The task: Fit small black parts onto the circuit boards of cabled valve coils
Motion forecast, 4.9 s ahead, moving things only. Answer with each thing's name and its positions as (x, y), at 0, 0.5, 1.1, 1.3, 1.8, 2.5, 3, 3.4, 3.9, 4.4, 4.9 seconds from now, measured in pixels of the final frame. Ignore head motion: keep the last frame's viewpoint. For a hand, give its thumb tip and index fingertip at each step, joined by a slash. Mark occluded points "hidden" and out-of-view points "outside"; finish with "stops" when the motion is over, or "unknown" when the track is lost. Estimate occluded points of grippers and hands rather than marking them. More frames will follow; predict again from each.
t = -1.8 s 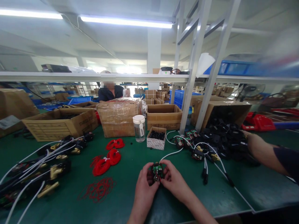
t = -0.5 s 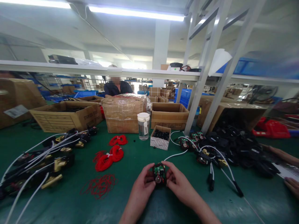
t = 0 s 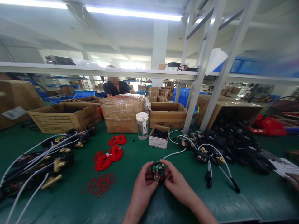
left hand: (157, 183)/(154, 165) (155, 180)/(152, 164) (151, 169)/(153, 164) (153, 166)/(154, 165) (153, 179)/(153, 164) (158, 182)/(155, 165) (157, 184)/(156, 164) (156, 181)/(155, 163) (154, 179)/(155, 163) (154, 177)/(153, 163) (155, 177)/(154, 163)
right hand: (168, 183)/(160, 163) (171, 154)/(167, 147) (162, 162)/(158, 162) (159, 165)/(157, 164) (165, 171)/(157, 162) (166, 182)/(159, 164) (165, 183)/(161, 163) (167, 182)/(161, 163) (172, 156)/(168, 147) (154, 135)/(155, 133) (156, 138)/(157, 135)

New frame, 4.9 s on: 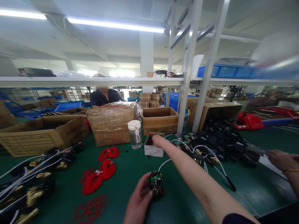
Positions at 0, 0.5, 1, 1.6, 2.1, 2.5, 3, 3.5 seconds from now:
small black plastic part: hidden hidden (156, 140) (170, 180) (168, 185) (162, 186) (160, 185) (160, 185)
right hand: (151, 145)/(151, 142) (149, 146)/(150, 143) (155, 138)/(155, 139) (170, 184)/(168, 173) (169, 184)/(167, 183) (163, 185)/(163, 186) (161, 186)/(161, 188) (161, 185)/(161, 188)

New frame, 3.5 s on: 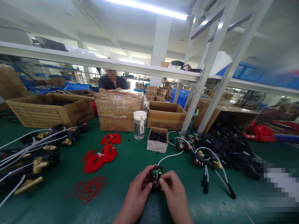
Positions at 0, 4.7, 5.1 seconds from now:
black valve coil with circuit board and white cable: (156, 177) (187, 156) (187, 156)
black valve coil with circuit board and white cable: (44, 162) (130, 189) (149, 169)
left hand: (151, 186)/(154, 167) (123, 194)/(125, 175) (149, 162)/(150, 164)

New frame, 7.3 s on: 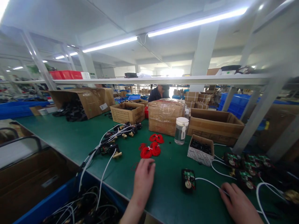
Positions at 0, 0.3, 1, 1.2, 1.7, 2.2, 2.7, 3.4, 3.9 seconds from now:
short thin red wire: hidden hidden (144, 153) (155, 152) (189, 168) (197, 166) (202, 171) (205, 174) (205, 171)
left hand: (153, 165)/(154, 162) (131, 165)/(131, 167) (144, 153)/(142, 156) (156, 151)/(152, 154) (187, 166)/(184, 168) (196, 159)/(197, 166) (188, 156)/(211, 180) (183, 156)/(201, 169) (184, 160)/(204, 172)
right hand: (221, 190)/(220, 192) (220, 190)/(220, 193) (220, 188)/(219, 191) (218, 186)/(215, 184) (198, 170)/(191, 166) (198, 171)/(199, 172) (205, 173)/(204, 175) (208, 177)/(205, 176) (209, 173)/(209, 175)

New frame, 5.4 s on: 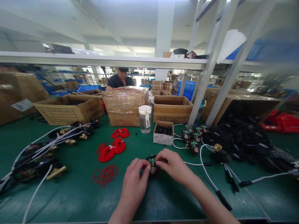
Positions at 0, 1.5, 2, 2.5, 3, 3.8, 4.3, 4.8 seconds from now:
short thin red wire: (153, 163) (151, 158) (151, 157) (150, 158) (151, 157) (151, 157) (152, 156) (149, 157)
left hand: (151, 167)/(151, 170) (147, 161)/(149, 161) (146, 159)/(148, 160) (145, 161)/(148, 160) (146, 160)/(148, 159) (147, 158)/(148, 159) stops
right hand: (159, 163)/(157, 165) (156, 158)/(155, 159) (156, 157)/(156, 159) (154, 158)/(154, 160) (155, 156)/(154, 159) (155, 157)/(154, 159) (158, 153)/(157, 156) (154, 157)/(152, 157)

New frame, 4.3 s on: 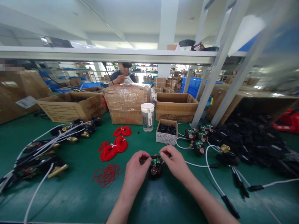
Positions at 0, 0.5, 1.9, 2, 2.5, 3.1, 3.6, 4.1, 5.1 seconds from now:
left hand: (149, 158)/(150, 159) (149, 158)/(150, 159) (149, 161)/(149, 159) (148, 164)/(150, 159) (150, 173)/(149, 159) (152, 176)/(149, 159) (151, 177)/(150, 159) (144, 183)/(149, 159) (150, 182)/(149, 158)
right hand: (162, 153)/(160, 156) (157, 158)/(155, 158) (164, 165)/(158, 157) (164, 167)/(157, 157) (163, 175)/(158, 156) (162, 176)/(158, 156) (163, 177)/(158, 156) (162, 128)/(163, 126) (170, 173)/(168, 160)

